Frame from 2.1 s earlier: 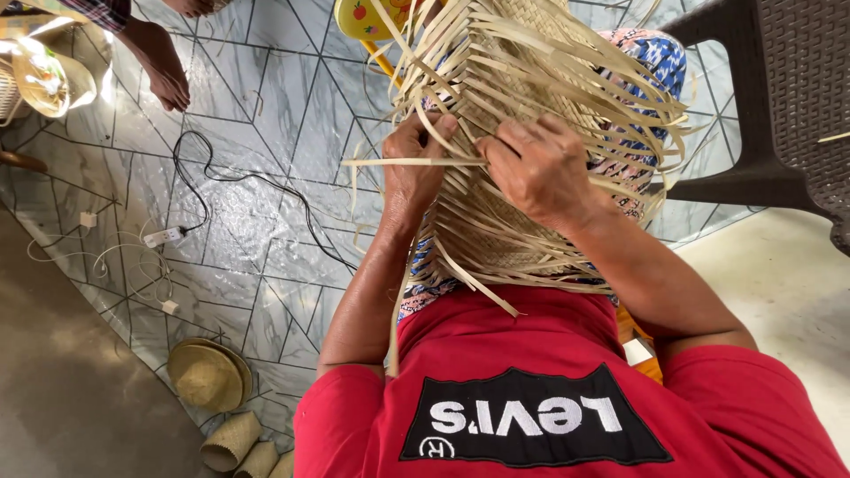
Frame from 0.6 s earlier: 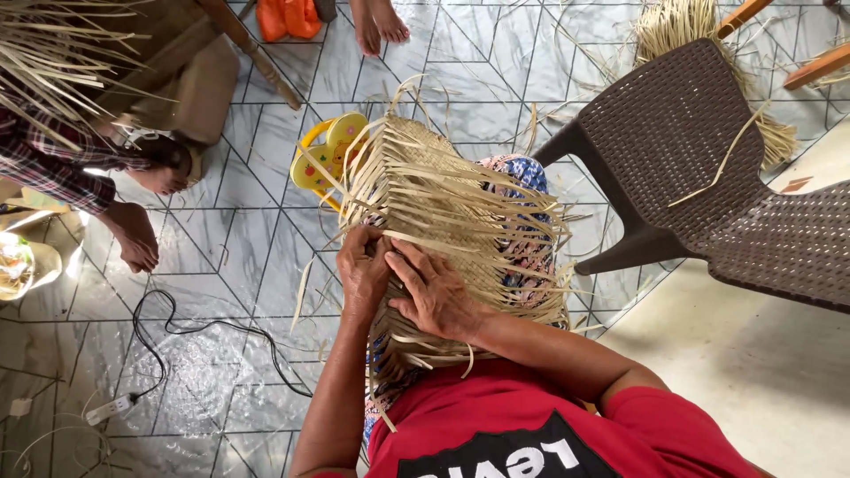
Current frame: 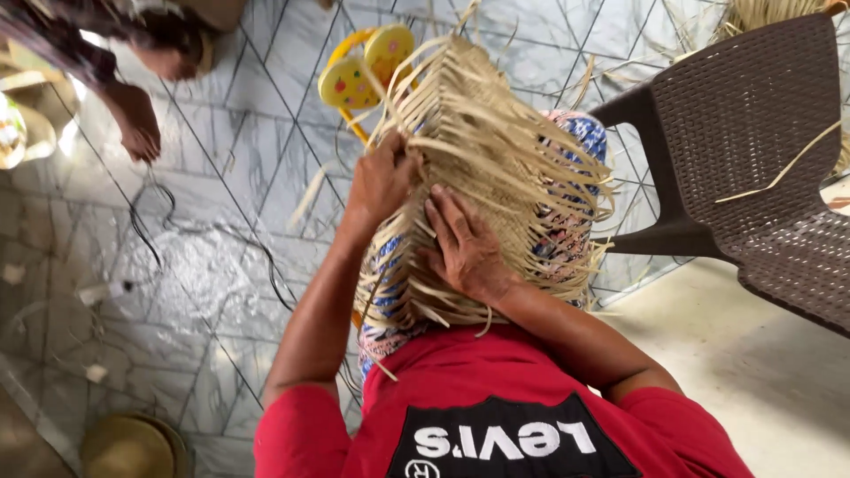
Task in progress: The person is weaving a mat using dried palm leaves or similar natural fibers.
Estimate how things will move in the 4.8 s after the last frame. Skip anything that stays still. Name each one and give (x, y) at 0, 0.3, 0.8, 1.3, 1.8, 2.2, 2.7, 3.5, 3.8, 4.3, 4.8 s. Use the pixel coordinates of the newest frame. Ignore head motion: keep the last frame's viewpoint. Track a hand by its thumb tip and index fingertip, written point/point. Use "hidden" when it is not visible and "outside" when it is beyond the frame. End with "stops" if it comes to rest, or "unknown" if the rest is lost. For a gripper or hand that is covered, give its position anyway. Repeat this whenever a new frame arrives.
partly woven palm-leaf mat: (471, 186) (456, 193) (438, 196) (440, 206) (446, 199) (450, 198) (461, 192) (470, 189) stops
left hand: (420, 158)/(412, 159) (231, 84)/(252, 90) (364, 202)/(366, 200) (404, 195)/(396, 199) (328, 169)/(307, 161) (425, 186)/(423, 185) (420, 204)/(390, 201) (423, 187)/(414, 194) (423, 193)/(419, 194) (419, 198)/(421, 194) (418, 200)/(419, 194)
right hand: (413, 246)/(424, 199) (410, 253)/(423, 205) (433, 224)/(429, 204) (434, 177)/(425, 185) (418, 170)/(428, 175) (422, 177)/(438, 182) (344, 380)/(318, 380) (445, 189)/(459, 195) (442, 199)/(459, 204) (434, 198)/(450, 200) (450, 181)/(441, 183)

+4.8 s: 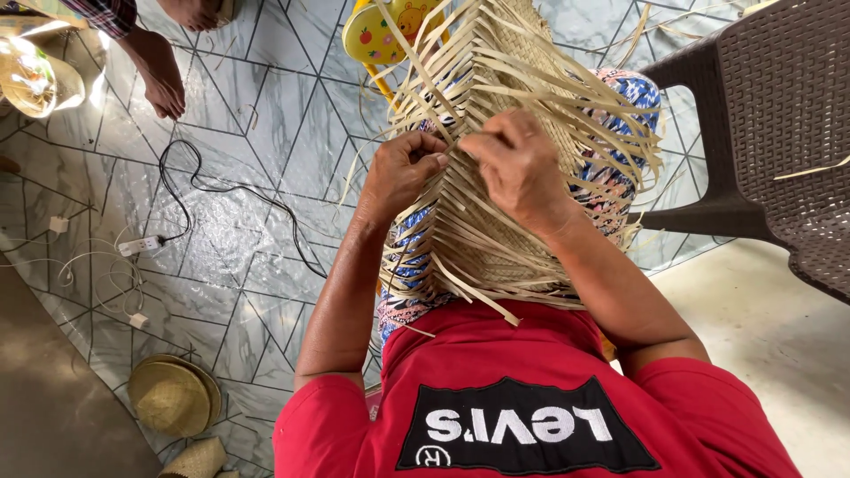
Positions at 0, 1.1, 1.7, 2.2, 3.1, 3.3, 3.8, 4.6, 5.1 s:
left hand: (445, 161)/(446, 154) (440, 154)/(437, 153) (449, 144)/(443, 149) (449, 144)/(447, 146) (448, 146)/(442, 153) (456, 143)/(449, 144) (458, 135)/(448, 143) (462, 137)/(451, 147) (434, 159)/(421, 165)
right hand: (482, 139)/(471, 141) (436, 131)/(448, 128) (462, 174)/(469, 180) (486, 145)/(490, 150) (477, 132)/(484, 132) (487, 155)/(488, 130) (534, 124)/(528, 110) (473, 138)/(461, 135) (468, 132)/(457, 131)

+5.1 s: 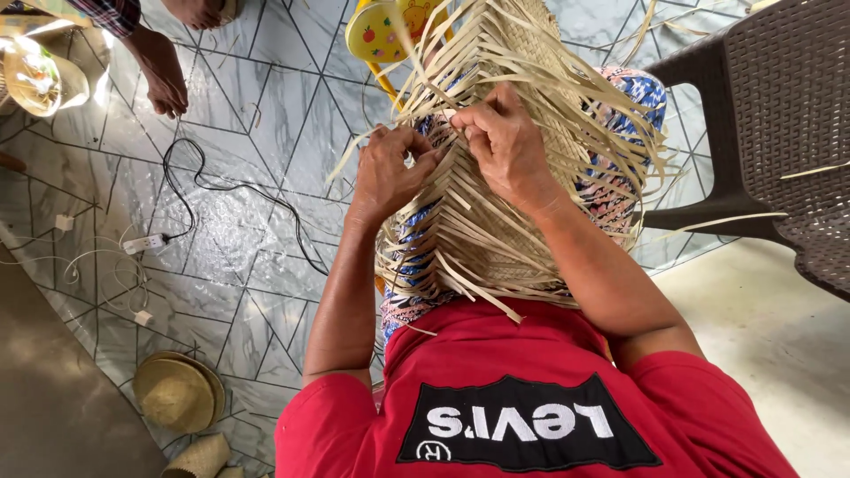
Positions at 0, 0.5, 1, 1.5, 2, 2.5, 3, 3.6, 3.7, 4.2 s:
left hand: (438, 154)/(425, 161) (430, 167)/(438, 157) (460, 144)/(453, 118) (340, 209)/(347, 170) (445, 228)/(435, 177) (142, 188)/(100, 167) (445, 141)/(438, 138) (443, 146)/(437, 144) (443, 146)/(439, 143) (448, 147)/(447, 140)
right hand: (473, 127)/(461, 126) (467, 125)/(462, 123) (500, 106)/(464, 115) (464, 139)/(455, 116) (468, 136)/(464, 121) (471, 137)/(460, 121) (469, 144)/(465, 115) (475, 142)/(461, 125) (478, 144)/(461, 126) (467, 155)/(485, 155)

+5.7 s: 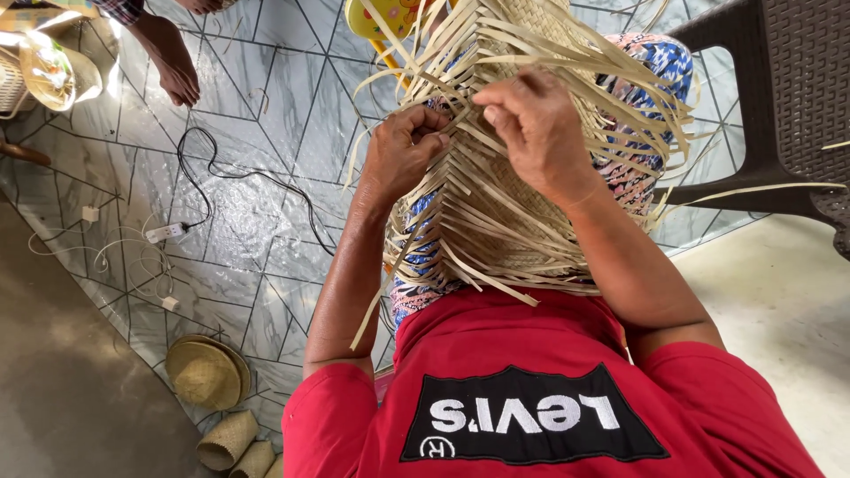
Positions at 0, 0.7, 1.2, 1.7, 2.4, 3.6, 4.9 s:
left hand: (444, 142)/(446, 136) (450, 127)/(449, 128) (451, 125)/(452, 124) (446, 124)/(446, 124) (447, 113)/(447, 115) (456, 126)/(449, 123) (463, 130)/(455, 120)
right hand: (484, 104)/(480, 111) (462, 105)/(462, 107) (439, 97)/(451, 90) (424, 89)/(441, 87) (458, 147)/(459, 149) (434, 82)/(441, 77) (469, 108)/(466, 91)

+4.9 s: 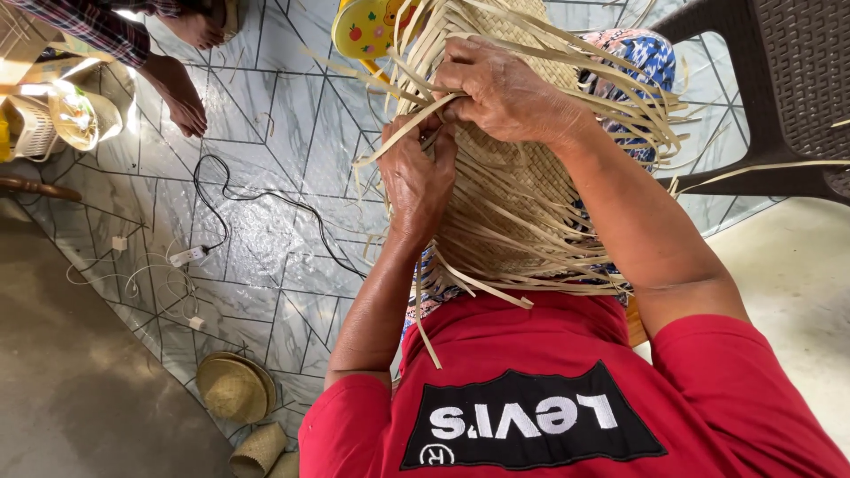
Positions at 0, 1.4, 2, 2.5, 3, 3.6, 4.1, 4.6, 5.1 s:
partly woven palm-leaf mat: (505, 133) (506, 135) (506, 142) (498, 137) (483, 140) (469, 144) stops
left hand: (447, 135)/(438, 126) (438, 114)/(438, 124) (445, 122)/(440, 134) (443, 128)/(449, 136) (285, 21)/(296, 35) (409, 133)/(407, 134) (401, 125)/(393, 130) (441, 140)/(447, 104) (446, 116)/(443, 116)
right hand: (452, 113)/(447, 96) (444, 110)/(456, 106) (806, 53)/(798, 55) (477, 220)/(469, 215) (440, 177)/(443, 177) (469, 99)/(464, 102) (461, 105)/(446, 105) (464, 99)/(459, 100) (453, 107)/(457, 106)

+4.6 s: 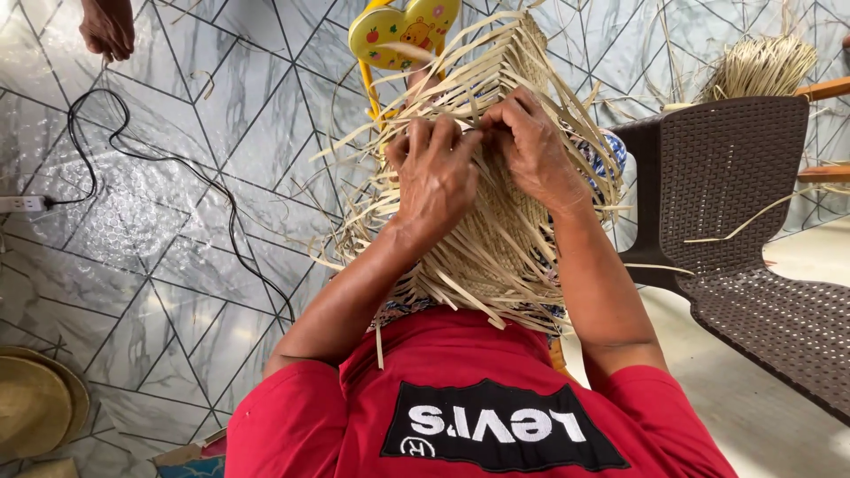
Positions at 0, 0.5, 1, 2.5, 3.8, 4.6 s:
partly woven palm-leaf mat: (483, 170) (488, 165) (488, 166) (514, 167) (509, 169) (543, 145)
left hand: (463, 157)/(482, 128) (487, 137)/(477, 137) (258, 238)/(265, 249) (474, 130)/(463, 135) (449, 284)/(475, 270) (472, 249)/(497, 233)
right hand: (493, 130)/(492, 128) (483, 133)/(487, 133) (482, 140)/(481, 128) (488, 140)/(486, 125) (501, 318)/(496, 283) (533, 254)/(530, 246)

